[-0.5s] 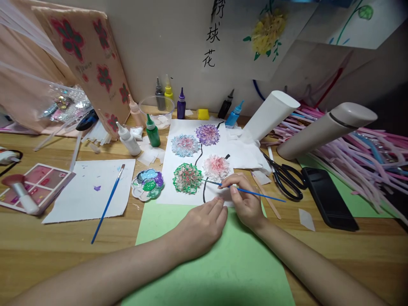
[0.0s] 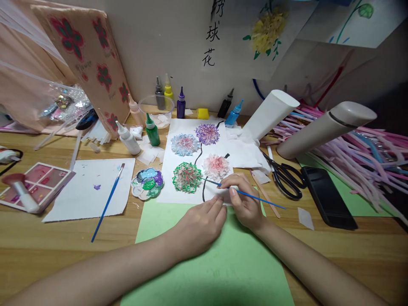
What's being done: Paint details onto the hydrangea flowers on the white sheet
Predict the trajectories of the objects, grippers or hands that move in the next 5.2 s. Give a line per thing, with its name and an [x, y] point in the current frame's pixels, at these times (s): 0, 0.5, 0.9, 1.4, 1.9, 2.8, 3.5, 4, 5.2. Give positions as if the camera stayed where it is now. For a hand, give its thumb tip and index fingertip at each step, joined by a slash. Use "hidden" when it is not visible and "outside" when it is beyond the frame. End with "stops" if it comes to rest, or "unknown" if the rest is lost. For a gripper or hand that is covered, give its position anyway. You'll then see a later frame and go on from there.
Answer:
thin blue paintbrush: [245, 195] [247, 194] [246, 194] [245, 191] [243, 190] [246, 190] [243, 184] [243, 185] [164, 172]
left hand: [220, 220]/[227, 206] [218, 219]/[227, 205] [219, 218]/[228, 205] [218, 219]/[227, 205] [217, 219]/[228, 205] [218, 218]/[228, 205] [217, 219]/[227, 206] [217, 219]/[227, 205] [215, 223]/[221, 214]
right hand: [231, 188]/[222, 189] [232, 188]/[223, 191] [231, 189]/[222, 192] [231, 185]/[223, 187] [229, 185]/[222, 187] [231, 185]/[225, 187] [228, 180]/[222, 184] [230, 180]/[222, 183] [152, 178]/[150, 188]

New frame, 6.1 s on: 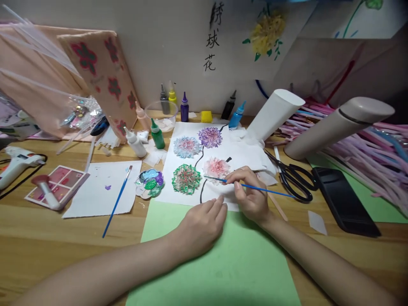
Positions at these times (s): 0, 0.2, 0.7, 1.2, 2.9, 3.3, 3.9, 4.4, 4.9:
thin blue paintbrush: [249, 187] [243, 194] [242, 194] [242, 197] [163, 177] [187, 172] [241, 185] [237, 181] [232, 180]
left hand: [220, 219]/[227, 206] [220, 217]/[228, 207] [221, 216]/[227, 209] [220, 218]/[228, 208] [222, 224]/[227, 219] [220, 222]/[220, 221] [219, 218]/[227, 205] stops
right hand: [234, 184]/[227, 187] [229, 189]/[223, 192] [226, 190]/[221, 191] [227, 192]/[222, 195] [152, 182]/[150, 190] [173, 170]/[166, 178] [227, 181]/[219, 183] [224, 178]/[218, 180] [222, 178]/[216, 181]

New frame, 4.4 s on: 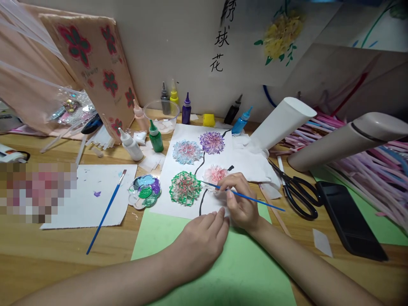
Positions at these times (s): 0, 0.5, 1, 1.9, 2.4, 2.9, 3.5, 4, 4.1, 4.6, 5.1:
thin blue paintbrush: [242, 196] [236, 194] [245, 192] [244, 193] [242, 191] [165, 188] [160, 181] [234, 151] [232, 152] [219, 155] [222, 154]
left hand: [220, 234]/[228, 219] [220, 234]/[229, 218] [219, 236]/[228, 219] [221, 236]/[227, 220] [221, 237]/[226, 224] [221, 237]/[225, 230] [220, 239]/[226, 234] [219, 234]/[224, 223] [218, 233]/[225, 220] [219, 232]/[228, 219] [218, 232]/[228, 218]
right hand: [228, 191]/[221, 193] [226, 191]/[218, 194] [228, 186]/[221, 188] [230, 189]/[221, 191] [229, 187]/[221, 190] [146, 194]/[146, 203] [135, 190]/[136, 199] [220, 150]/[213, 165] [221, 149]/[217, 164] [209, 155]/[209, 172] [211, 154]/[209, 170]

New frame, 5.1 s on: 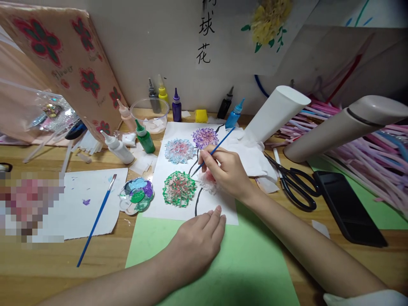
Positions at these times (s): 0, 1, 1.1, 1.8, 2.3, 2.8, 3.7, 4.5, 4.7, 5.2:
thin blue paintbrush: [213, 151] [156, 187] [144, 191] [212, 164] [213, 177] [219, 180] [224, 176] [214, 176] [219, 173] [147, 188]
left hand: [215, 232]/[224, 217] [216, 237]/[223, 225] [217, 237]/[223, 226] [218, 236]/[220, 228] [216, 235]/[219, 235] stops
right hand: [201, 153]/[200, 170] [136, 196]/[136, 201] [126, 199]/[129, 205] [195, 165]/[193, 180] [199, 175]/[194, 186] [199, 179]/[196, 189] [202, 175]/[197, 185] [198, 176]/[195, 184] [202, 173]/[197, 182] [127, 196]/[130, 202]

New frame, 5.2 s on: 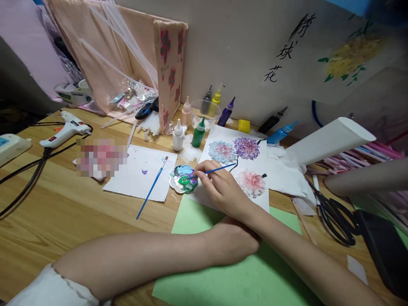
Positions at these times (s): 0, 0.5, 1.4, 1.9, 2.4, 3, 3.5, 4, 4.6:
thin blue paintbrush: [214, 171] [227, 166] [280, 168] [273, 168] [262, 173] [258, 172] [218, 173] [252, 153] [251, 158]
right hand: [197, 172]/[195, 178] [210, 166]/[205, 173] [267, 164]/[258, 171] [263, 164]/[254, 172] [244, 170]/[235, 176] [244, 170]/[236, 177] [202, 174]/[199, 182] [232, 153]/[226, 164] [232, 160]/[230, 172]

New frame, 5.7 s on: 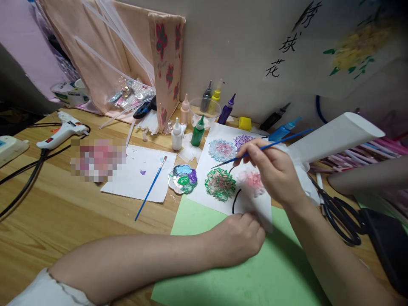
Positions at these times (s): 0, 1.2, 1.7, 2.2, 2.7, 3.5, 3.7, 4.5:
thin blue paintbrush: [263, 149] [242, 161] [255, 161] [242, 169] [339, 174] [321, 218] [315, 216] [315, 227]
flower-shaped paint palette: [183, 178] [183, 178] [183, 178] [183, 178] [183, 178] [183, 178] [183, 178] [140, 175]
left hand: [255, 234]/[255, 231] [255, 232]/[254, 230] [255, 234]/[255, 231] [254, 234]/[256, 229] [252, 234]/[261, 221] [183, 203]/[179, 160] [167, 172]/[157, 169] [121, 183]/[119, 192]
right hand: [246, 147]/[235, 158] [232, 162]/[230, 175] [236, 163]/[233, 175] [229, 173]/[228, 183] [321, 168]/[299, 169] [323, 215]/[308, 215] [321, 214]/[306, 213] [306, 220]/[285, 219]

